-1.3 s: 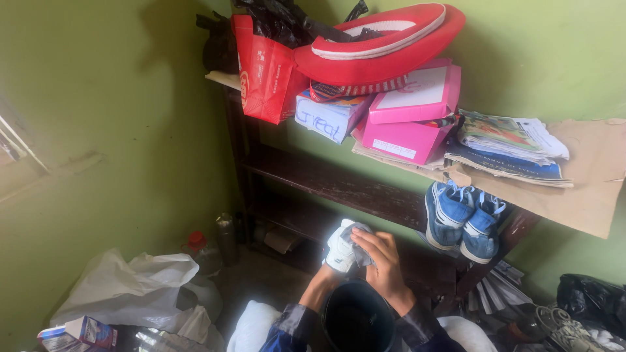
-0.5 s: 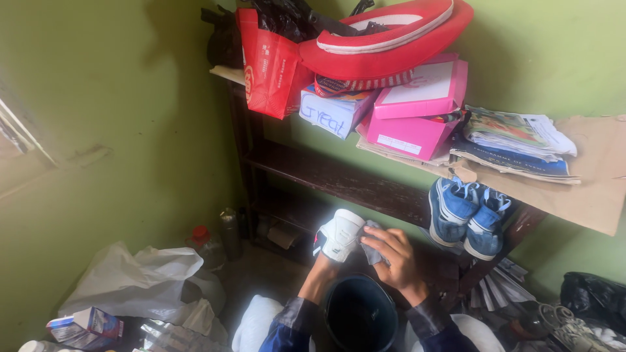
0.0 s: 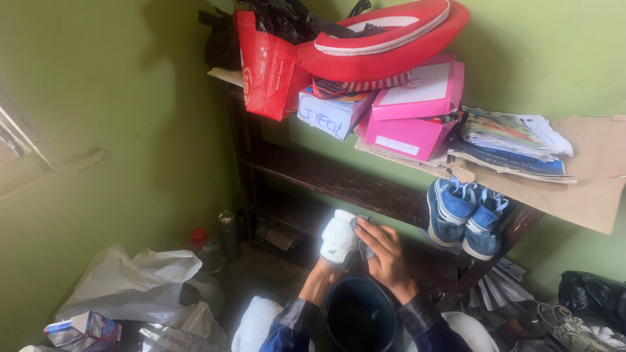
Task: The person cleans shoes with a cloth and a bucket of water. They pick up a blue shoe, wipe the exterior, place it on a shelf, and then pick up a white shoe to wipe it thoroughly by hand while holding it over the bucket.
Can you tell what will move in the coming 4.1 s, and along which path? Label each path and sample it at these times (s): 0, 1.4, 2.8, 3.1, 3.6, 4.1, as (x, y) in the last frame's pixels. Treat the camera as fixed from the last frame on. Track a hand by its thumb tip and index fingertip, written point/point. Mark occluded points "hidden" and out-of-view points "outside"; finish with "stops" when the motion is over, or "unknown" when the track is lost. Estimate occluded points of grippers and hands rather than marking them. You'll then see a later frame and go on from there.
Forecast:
grey cleaning cloth: (363, 238) (353, 257) (363, 245) (345, 254) (348, 258) (366, 251)
left hand: (351, 235)/(357, 235) (355, 238)/(364, 240) (334, 227)/(344, 223) (335, 231)/(353, 232) (337, 232)/(351, 232) (331, 229)/(342, 223)
right hand: (370, 244)/(357, 228) (362, 268)/(347, 250) (365, 245)/(356, 236) (357, 261)/(339, 253) (360, 262)/(340, 259) (367, 250)/(359, 238)

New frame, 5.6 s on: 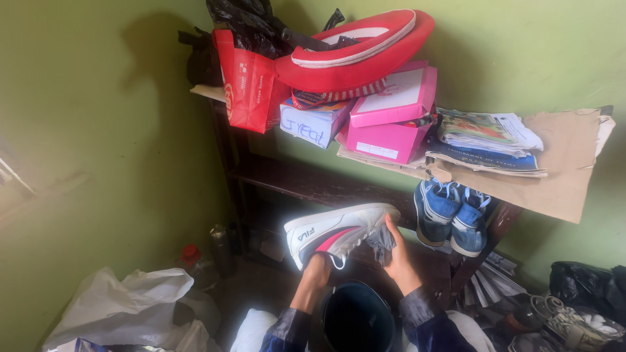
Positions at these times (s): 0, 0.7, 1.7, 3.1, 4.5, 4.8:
white Fila sneaker with pink stripe: (337, 231) (330, 231) (275, 233) (283, 236) (292, 243) (293, 234)
grey cleaning cloth: (380, 242) (375, 243) (323, 240) (305, 218) (308, 230) (275, 260)
left hand: (316, 241)/(330, 235) (313, 240)/(324, 234) (286, 230)/(283, 218) (307, 240)/(303, 228) (315, 246)/(312, 234) (313, 247)/(310, 235)
right hand: (389, 218)/(381, 223) (383, 218)/(366, 224) (326, 219)/(314, 228) (314, 221)/(305, 213) (317, 227)/(302, 225) (288, 258)/(272, 264)

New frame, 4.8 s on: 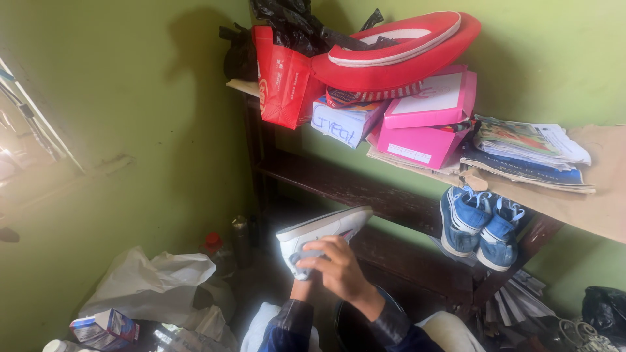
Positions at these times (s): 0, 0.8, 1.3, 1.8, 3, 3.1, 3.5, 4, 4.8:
white Fila sneaker with pink stripe: (319, 235) (315, 231) (316, 227) (316, 225) (319, 221) (318, 220) (311, 217) (300, 227) (343, 175)
grey cleaning cloth: (304, 259) (326, 247) (369, 211) (356, 204) (367, 203) (361, 208) (362, 222) (376, 252) (405, 245)
left hand: (338, 250)/(336, 238) (325, 255)/(324, 244) (321, 247)/(320, 237) (317, 245)/(317, 236) (310, 232)/(315, 224) (308, 231)/(314, 222) (299, 231)/(305, 224) (294, 236)/(298, 230) (342, 172)/(347, 166)
right hand: (317, 258)/(302, 263) (333, 240)/(320, 241) (381, 210)/(375, 198) (363, 214)/(355, 200) (366, 212)/(368, 198) (362, 216)/(362, 201) (360, 222)/(360, 209) (377, 248)/(374, 236) (408, 243)/(405, 229)

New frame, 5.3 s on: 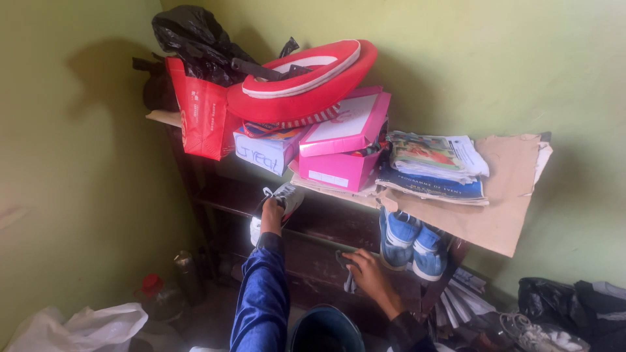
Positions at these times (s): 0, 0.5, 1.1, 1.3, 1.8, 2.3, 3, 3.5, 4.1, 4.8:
white Fila sneaker with pink stripe: (279, 207) (281, 207) (279, 209) (278, 206) (280, 204) (279, 207) (277, 207) (253, 193) (221, 181) (221, 182)
grey cleaning cloth: (347, 271) (348, 273) (348, 274) (346, 272) (345, 272) (345, 273) (343, 276) (342, 274) (346, 272) (353, 260)
left hand: (267, 196)/(271, 190) (270, 199)/(264, 197) (267, 189)/(272, 185) (270, 185)/(276, 183) (276, 189)/(281, 188) (274, 186)/(275, 188) (271, 237)/(266, 212) (242, 215)/(239, 198) (217, 201)/(206, 183) (242, 247)/(239, 245)
right hand: (347, 266)/(343, 253) (346, 268)/(342, 256) (347, 268)/(342, 257) (346, 268)/(340, 257) (345, 268)/(340, 257) (346, 269)/(340, 258) (345, 271)/(339, 260) (344, 271)/(337, 259) (346, 270)/(339, 257) (365, 252)/(361, 242)

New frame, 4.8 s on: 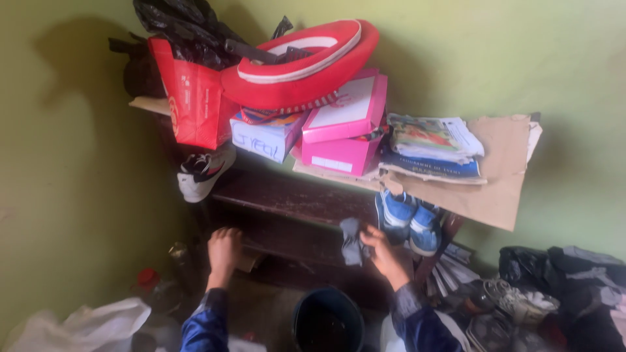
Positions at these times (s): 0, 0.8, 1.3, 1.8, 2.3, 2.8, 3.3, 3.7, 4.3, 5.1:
white Fila sneaker with pink stripe: hidden outside outside outside (549, 351) (496, 312) (343, 328) (325, 309) (312, 275) (294, 272)
grey cleaning cloth: (352, 242) (481, 316) hidden hidden hidden hidden hidden hidden hidden (342, 299)
left hand: (240, 235)/(237, 234) (312, 272)/(313, 262) (322, 283)/(321, 275) (309, 281)/(315, 272) (308, 284)/(308, 274) (303, 286)/(304, 277) (293, 287)/(291, 279) (303, 282)/(303, 282) (325, 311)/(326, 302) (318, 283)/(315, 263)
right hand: (364, 233)/(358, 224) (490, 293)/(480, 285) outside outside outside (496, 324)/(498, 314) (392, 312)/(385, 297) (337, 291)/(346, 287) (315, 295)/(324, 289) (337, 278)/(336, 258)

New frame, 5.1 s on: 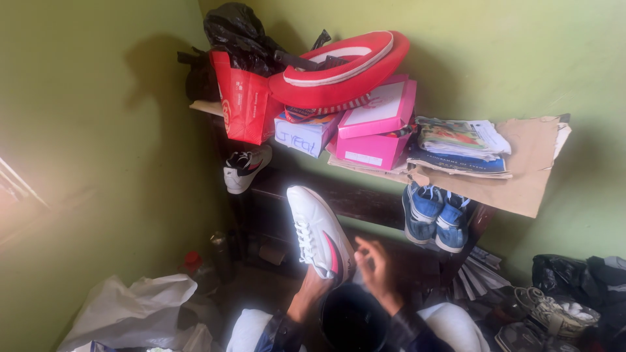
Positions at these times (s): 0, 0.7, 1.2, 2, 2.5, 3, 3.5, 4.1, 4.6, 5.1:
white Fila sneaker with pink stripe: (319, 236) (327, 254) (322, 241) (287, 214) (288, 220) (287, 219) (284, 221) (292, 236) (283, 243) (287, 244)
grey cleaning cloth: (360, 274) (368, 290) (359, 286) (346, 305) (347, 319) (343, 313) (354, 305) (361, 297) (363, 290) (357, 298)
left hand: (339, 258)/(336, 242) (347, 269)/(342, 245) (329, 254)/(322, 234) (295, 225)/(291, 211) (294, 237)/(295, 232) (293, 239)/(294, 237) (291, 239)/(293, 233) (297, 256)/(299, 250) stops
right hand: (356, 254)/(356, 239) (349, 273)/(343, 267) (345, 253)/(336, 260) (341, 300)/(339, 292) (333, 302)/(335, 300) (337, 297)/(339, 300) (355, 284)/(347, 291) (353, 273)/(351, 285) (354, 274)/(356, 277) (349, 282)/(345, 281)

